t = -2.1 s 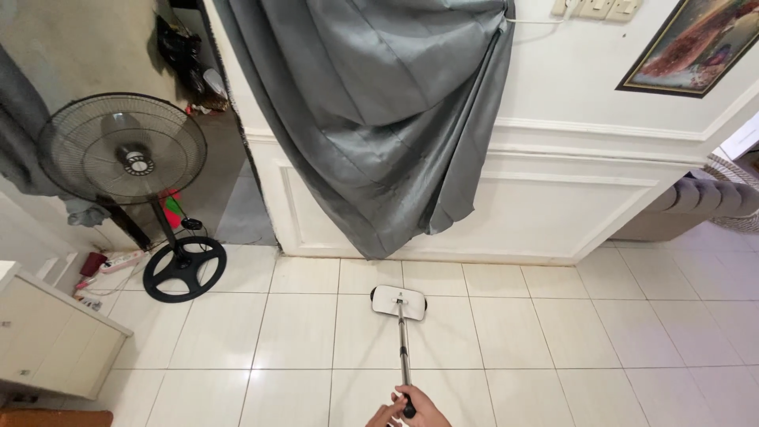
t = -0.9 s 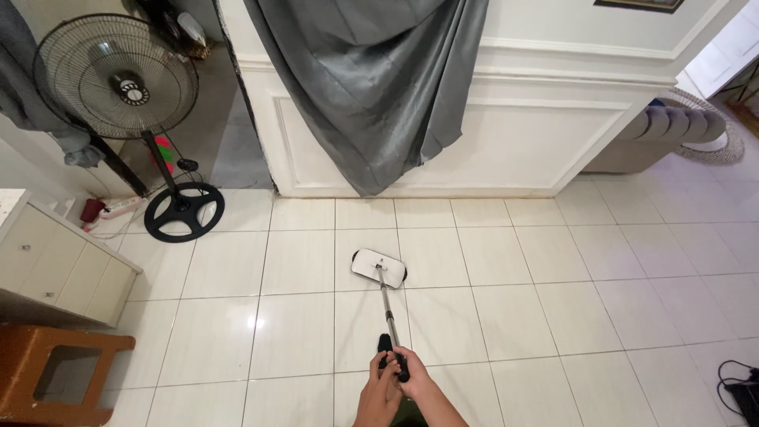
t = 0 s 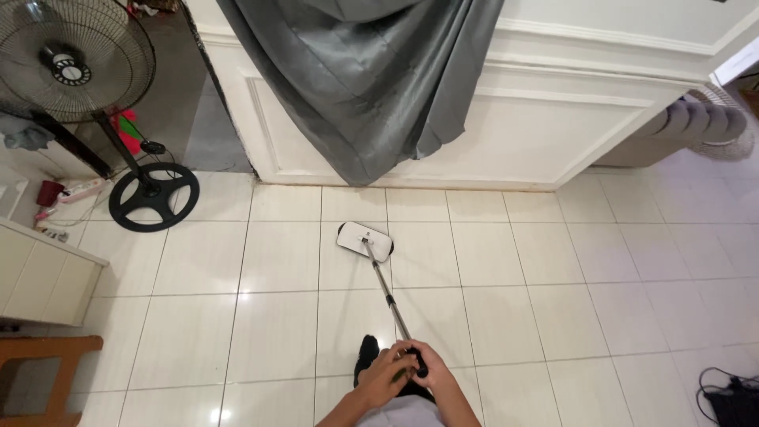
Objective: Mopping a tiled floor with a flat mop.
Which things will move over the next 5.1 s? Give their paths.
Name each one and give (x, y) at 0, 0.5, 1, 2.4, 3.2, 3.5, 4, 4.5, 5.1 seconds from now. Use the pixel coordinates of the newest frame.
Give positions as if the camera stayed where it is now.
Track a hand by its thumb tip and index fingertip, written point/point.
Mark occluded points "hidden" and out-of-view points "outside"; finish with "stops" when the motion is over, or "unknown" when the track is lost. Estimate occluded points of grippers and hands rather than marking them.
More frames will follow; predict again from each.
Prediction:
white flat mop with metal handle: (366, 244) (369, 209) (361, 218) (359, 286) (362, 224) (360, 213) (355, 227) (360, 233) (242, 301)
left hand: (408, 377)/(415, 368) (405, 282)/(401, 279) (382, 301)/(381, 297) (382, 420)/(375, 409) (402, 308)/(399, 303) (415, 282)/(412, 275) (381, 272)/(385, 282) (385, 299)/(381, 307) (314, 367)/(317, 379)
right hand: (404, 339)/(402, 344) (394, 258)/(399, 267) (376, 279)/(376, 284) (382, 373)/(379, 378) (400, 281)/(393, 290) (412, 257)/(403, 265) (396, 290)/(395, 292) (371, 339)/(374, 329) outside/(315, 400)

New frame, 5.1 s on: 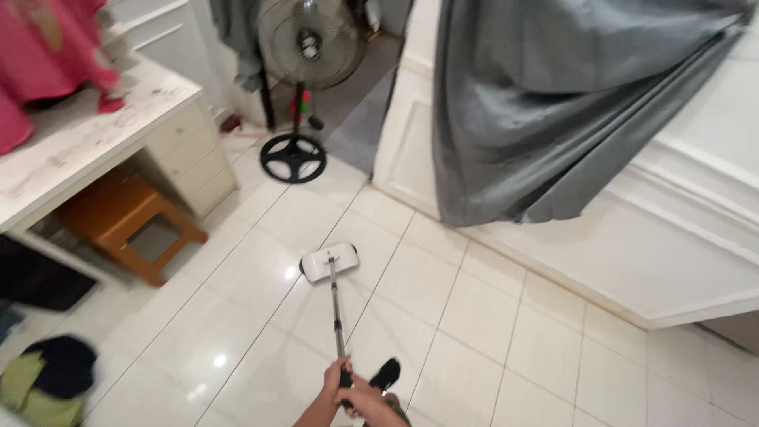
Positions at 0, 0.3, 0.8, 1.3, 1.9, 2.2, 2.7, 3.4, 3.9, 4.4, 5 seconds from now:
white flat mop with metal handle: (331, 264) (306, 298) (298, 289) (300, 249) (287, 207) (290, 187) (285, 172) (270, 157) (273, 199) (271, 226) (298, 216)
left hand: (350, 354)/(348, 365) (332, 363)/(336, 370) (354, 353)/(358, 359) (343, 309)/(350, 306) (332, 252)/(336, 252) (335, 237)/(341, 238) (320, 207)/(327, 210) (289, 204)/(294, 211) (260, 292)/(258, 299) (233, 288)/(240, 298) (267, 249)/(274, 249)
right hand: (337, 398)/(343, 377) (328, 401)/(332, 388) (342, 367)/(345, 350) (331, 313)/(328, 303) (317, 247)/(313, 242) (322, 231)/(320, 228) (302, 181)/(300, 176) (257, 186)/(252, 194) (238, 280)/(220, 284) (191, 271)/(192, 272) (249, 247)/(247, 252)

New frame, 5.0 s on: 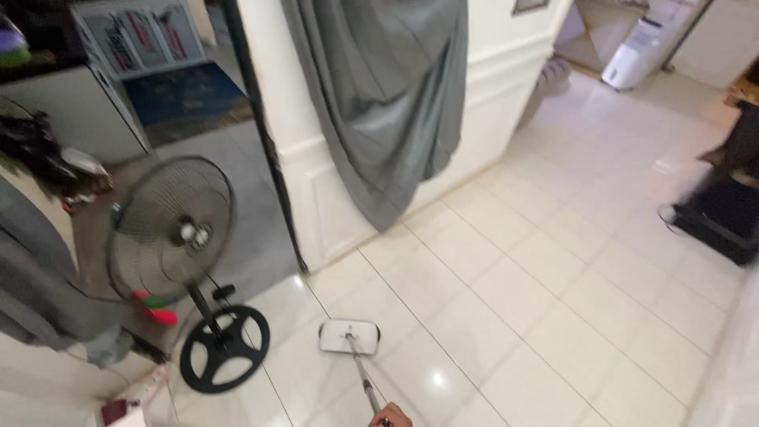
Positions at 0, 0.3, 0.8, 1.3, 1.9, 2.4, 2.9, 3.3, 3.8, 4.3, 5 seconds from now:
white flat mop with metal handle: (350, 338) (318, 288) (306, 280) (310, 300) (317, 339) (307, 330) (303, 262) (298, 241) (302, 245) (362, 287) (457, 347)
left hand: (374, 390)/(376, 382) (339, 371)/(335, 353) (316, 340)/(321, 345) (337, 368)/(345, 372) (358, 416)/(365, 422) (353, 405)/(357, 414) (332, 334)/(331, 347) (314, 309)/(314, 322) (331, 320)/(335, 335) (376, 375)/(391, 400) outside
right hand: (374, 410)/(375, 415) (320, 369)/(318, 365) (301, 348)/(299, 344) (330, 380)/(326, 374) outside (345, 423)/(340, 415) (316, 338)/(316, 330) (303, 312)/(308, 307) (325, 326)/(326, 324) (376, 391)/(378, 387) outside

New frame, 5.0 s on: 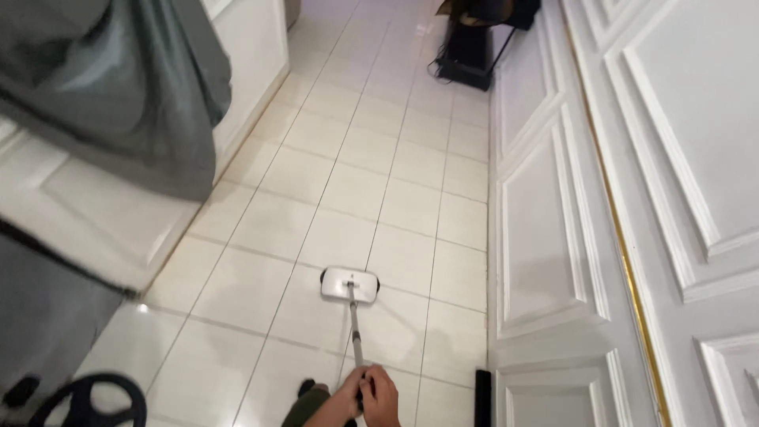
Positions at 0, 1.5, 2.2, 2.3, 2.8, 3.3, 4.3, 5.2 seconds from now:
white flat mop with metal handle: (350, 287) (370, 154) (379, 119) (378, 121) (374, 114) (378, 68) (392, 20) (412, 0)
left hand: (368, 365)/(375, 371) (378, 213)/(382, 219) (389, 177)/(393, 182) (386, 180)/(391, 185) (384, 149)/(388, 166) (367, 112)/(376, 119) (388, 72)/(392, 74) (396, 44)/(399, 50)
right hand: (363, 376)/(368, 376) (375, 194)/(373, 195) (387, 150)/(389, 152) (387, 148)/(389, 147) (387, 127)/(390, 124) (366, 85)/(368, 87) (390, 39)/(392, 40) (391, 8)/(396, 19)

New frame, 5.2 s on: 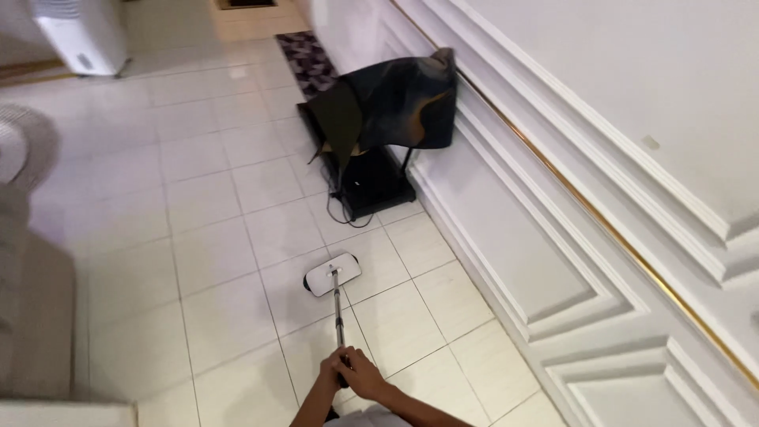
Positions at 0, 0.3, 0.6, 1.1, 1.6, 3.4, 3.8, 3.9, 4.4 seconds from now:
white flat mop with metal handle: (333, 276) (327, 234) (331, 202) (337, 189) (338, 186) (312, 165) (277, 136) (263, 131) (221, 131)
left hand: (340, 344)/(351, 349) (334, 298)/(342, 304) (339, 260)/(338, 273) (352, 225)/(344, 236) (349, 236)/(345, 241) (309, 192)/(308, 200) (283, 188)/(284, 195) (270, 184)/(271, 190) (243, 183)/(243, 187)
right hand: (335, 361)/(343, 354) (313, 303)/(327, 298) (330, 262)/(332, 268) (340, 221)/(341, 224) (321, 237)/(322, 240) unknown

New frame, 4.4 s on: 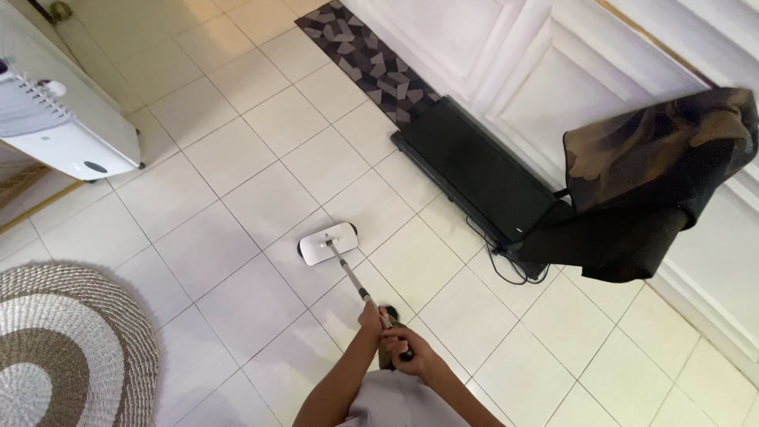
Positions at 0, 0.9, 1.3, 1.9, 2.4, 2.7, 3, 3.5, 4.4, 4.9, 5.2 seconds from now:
white flat mop with metal handle: (330, 244) (311, 206) (295, 192) (225, 220) (174, 218) (151, 190) (137, 172) (151, 157) (149, 164) (102, 208) (134, 210)
left hand: (370, 298)/(376, 306) (353, 239)/(357, 243) (327, 240)/(332, 245) (253, 270)/(261, 275) (232, 266)/(239, 269) (219, 237)/(228, 241) (207, 221)/(217, 225) (215, 214)/(225, 220) (173, 244)/(184, 252) (166, 244)/(178, 255) (200, 246)/(188, 262)
right hand: (388, 329)/(394, 333) (363, 246)/(367, 245) (328, 258)/(334, 259) (245, 292)/(256, 290) (226, 283)/(238, 281) (212, 248)/(223, 246) (201, 229)/(213, 227) (206, 234)/(214, 233) (170, 242)/(175, 246) (161, 258)/(163, 259) (185, 258)/(189, 261)

